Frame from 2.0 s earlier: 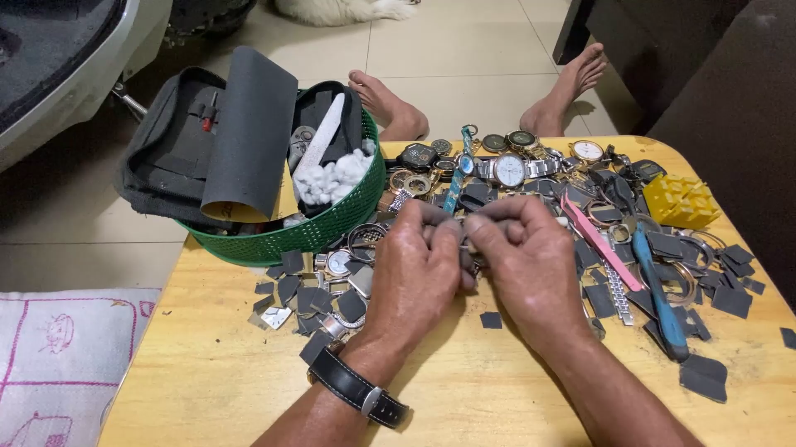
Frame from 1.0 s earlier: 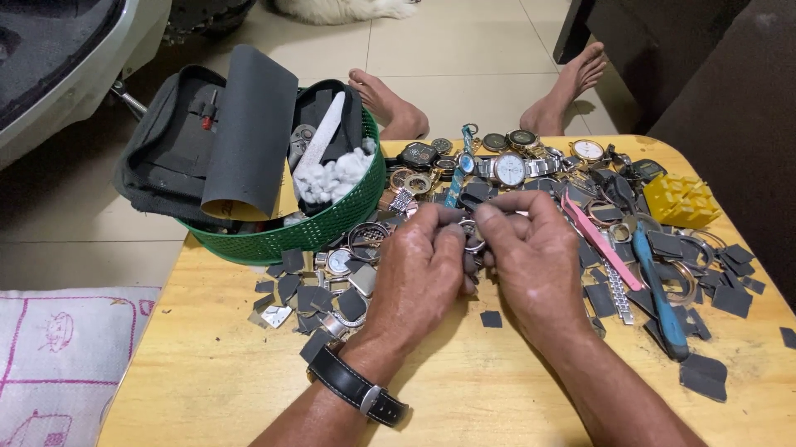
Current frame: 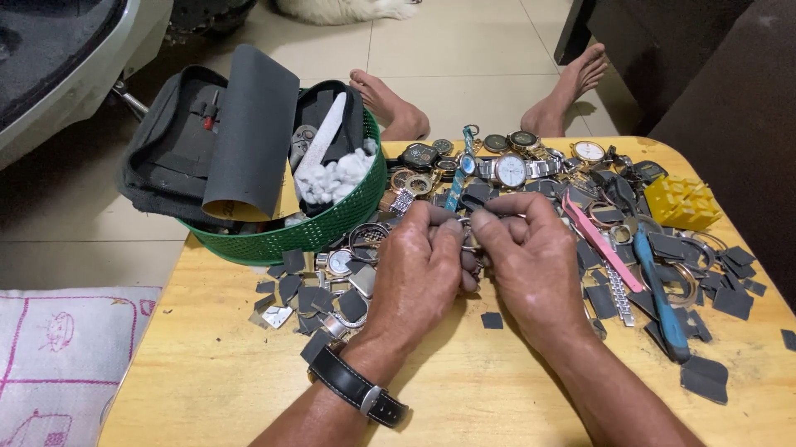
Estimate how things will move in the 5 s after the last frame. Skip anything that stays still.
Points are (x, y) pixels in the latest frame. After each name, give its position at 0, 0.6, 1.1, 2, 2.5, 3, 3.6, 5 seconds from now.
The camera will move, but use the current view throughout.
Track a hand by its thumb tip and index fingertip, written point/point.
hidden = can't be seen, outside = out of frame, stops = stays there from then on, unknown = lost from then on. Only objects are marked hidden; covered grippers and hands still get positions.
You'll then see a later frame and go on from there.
silver watch case with metal band: (468, 236) (473, 243) (471, 237) (471, 241) (482, 251) (482, 241) (495, 245) (478, 245)
left hand: (449, 225)/(462, 224) (454, 232)/(468, 230) (455, 233)/(467, 225) (453, 229)/(461, 227) (467, 238)/(481, 236) (475, 243)/(477, 239) (479, 239)/(485, 242) (455, 244)/(469, 231)
right hand: (487, 219)/(491, 204) (485, 225)/(493, 202) (485, 214)/(497, 203) (478, 225)/(486, 204) (486, 213)/(497, 200) (490, 218)/(500, 199) (505, 207)/(511, 199) (487, 222)/(497, 213)

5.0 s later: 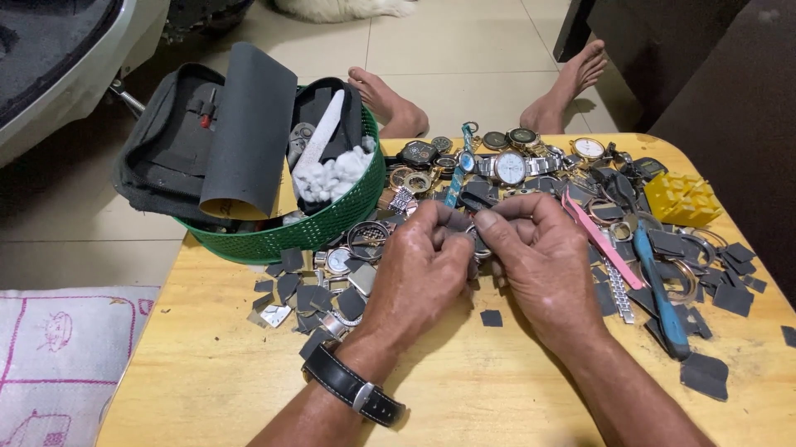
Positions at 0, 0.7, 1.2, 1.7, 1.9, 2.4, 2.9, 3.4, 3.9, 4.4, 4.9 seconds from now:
silver watch case with metal band: (478, 242) (466, 233) (459, 223) (461, 233) (463, 228) (468, 229) (470, 238) (467, 240) (462, 232) (471, 237) (472, 242)
left hand: (454, 241)/(469, 228) (447, 239)/(459, 212) (442, 228)/(455, 204) (457, 231)/(475, 211) (450, 231)/(462, 206) (456, 230)/(470, 215) (453, 229)/(469, 229) (450, 231)/(464, 231) (443, 227)/(462, 218) (451, 233)/(459, 218) (453, 234)/(471, 227)
right hand: (487, 219)/(496, 210) (478, 221)/(494, 205) (481, 221)/(499, 195) (475, 217)/(491, 215) (468, 223)/(470, 206) (485, 222)/(494, 198) (489, 229)/(481, 202) (480, 229)/(471, 210) (478, 234)/(481, 200) (497, 222)/(504, 194) (480, 221)/(486, 209)

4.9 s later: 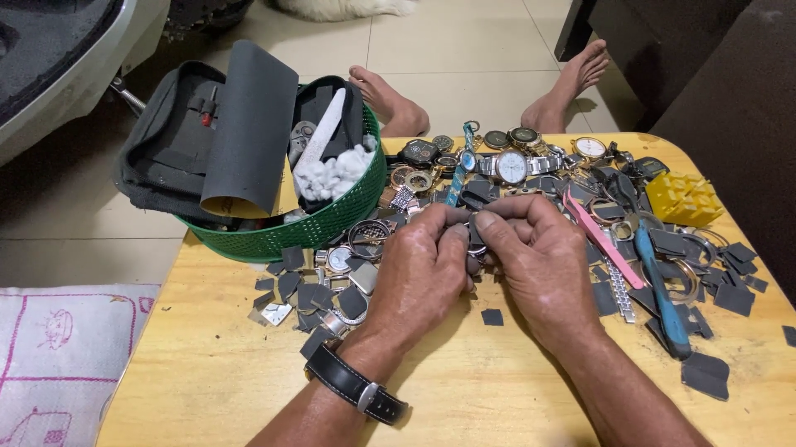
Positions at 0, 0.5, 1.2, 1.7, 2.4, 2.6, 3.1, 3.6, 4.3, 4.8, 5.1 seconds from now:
small dark sandpaper piece: (476, 232) (480, 229) (481, 230) hidden hidden hidden (491, 217) (484, 237) (486, 225) stops
left hand: (455, 232)/(474, 225) (451, 229)/(469, 222) (453, 227)/(467, 217) (460, 229)/(487, 221) (461, 234)/(485, 231) (467, 230)/(477, 219) (471, 231)/(475, 214) (458, 228)/(482, 224) (462, 222)/(476, 222) (460, 234)/(484, 223) (464, 237)/(486, 214)
right hand: (482, 219)/(489, 207) (488, 220)/(497, 203) (492, 217)/(495, 201) (489, 224)/(493, 206) (484, 223)/(493, 214) (496, 217)/(500, 207) (501, 213)/(510, 197) (488, 217)/(496, 206) (497, 212)/(504, 204) stops

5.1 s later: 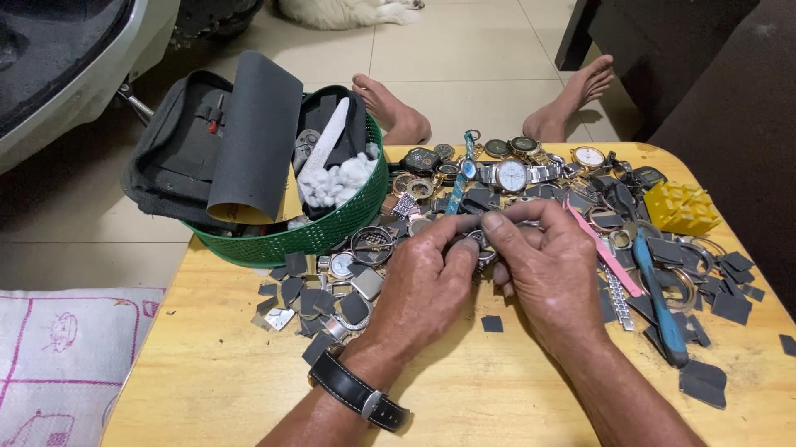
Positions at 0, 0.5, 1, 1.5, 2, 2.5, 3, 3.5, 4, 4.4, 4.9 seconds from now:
left hand: (464, 247)/(485, 224) (461, 249)/(472, 226) (465, 245)/(470, 229) (458, 243)/(471, 222) (464, 245)/(473, 226) (465, 245)/(475, 242) (481, 249)/(491, 253) (469, 240)/(485, 255) stops
right hand: (496, 220)/(507, 218) (492, 223)/(500, 211) (493, 219)/(502, 215) (486, 233)/(500, 213) (495, 227)/(499, 218) (489, 220)/(502, 215) (493, 224)/(493, 204) (502, 223)/(503, 206) (503, 225)/(511, 202) (502, 220)/(498, 210) (500, 222)/(497, 213)

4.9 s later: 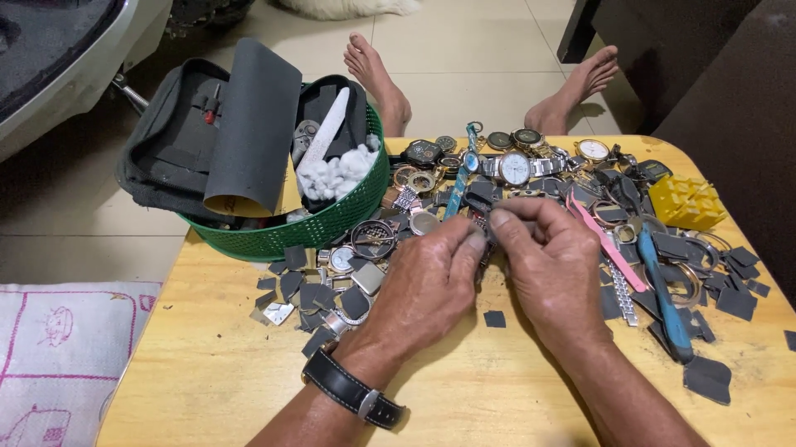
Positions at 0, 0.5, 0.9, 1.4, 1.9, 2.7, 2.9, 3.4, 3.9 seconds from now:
silver watch case with metal band: (486, 241) (486, 247) (485, 244) (490, 247) (480, 241) (465, 220) (469, 227) (464, 233) (473, 238)
small dark sandpaper piece: (493, 226) (501, 225) (493, 235) (497, 227) (486, 238) (486, 227) (486, 231) (475, 237) (481, 236)
left hand: (469, 240)/(488, 254) (472, 232)/(487, 250) (475, 237)/(486, 261) (470, 242)/(488, 266) (466, 249)/(482, 271) (449, 220)/(471, 228) (447, 222)/(472, 237) (449, 230)/(470, 217) (449, 235)/(471, 227)
right hand: (502, 216)/(499, 207) (514, 208)/(508, 199) (499, 223)/(494, 210) (509, 215)/(505, 202) (490, 219)/(485, 211) (493, 214)/(495, 204) (494, 213)/(495, 203) (476, 222)/(488, 207) (494, 217)/(498, 205)

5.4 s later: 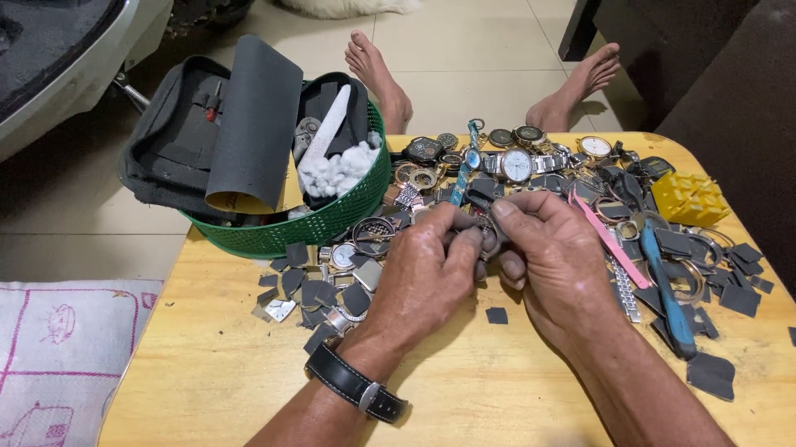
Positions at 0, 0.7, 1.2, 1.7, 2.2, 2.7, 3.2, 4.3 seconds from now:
small dark sandpaper piece: (495, 221) (487, 228) (491, 218) (485, 232) (485, 236) (486, 240) (487, 243) (492, 232)
left hand: (463, 238)/(480, 234) (458, 228)/(470, 234) (469, 235)/(485, 235) (457, 229)/(470, 224) (466, 228)/(478, 230) (466, 231)/(474, 229) (468, 230)/(471, 232) (480, 291)/(455, 263)
right hand: (503, 201)/(506, 201) (498, 213)/(500, 202) (500, 207)/(506, 198) (491, 217)/(498, 197) (492, 218)/(501, 202) (498, 244)/(500, 208) (492, 251)/(496, 215) (495, 233)/(497, 216)

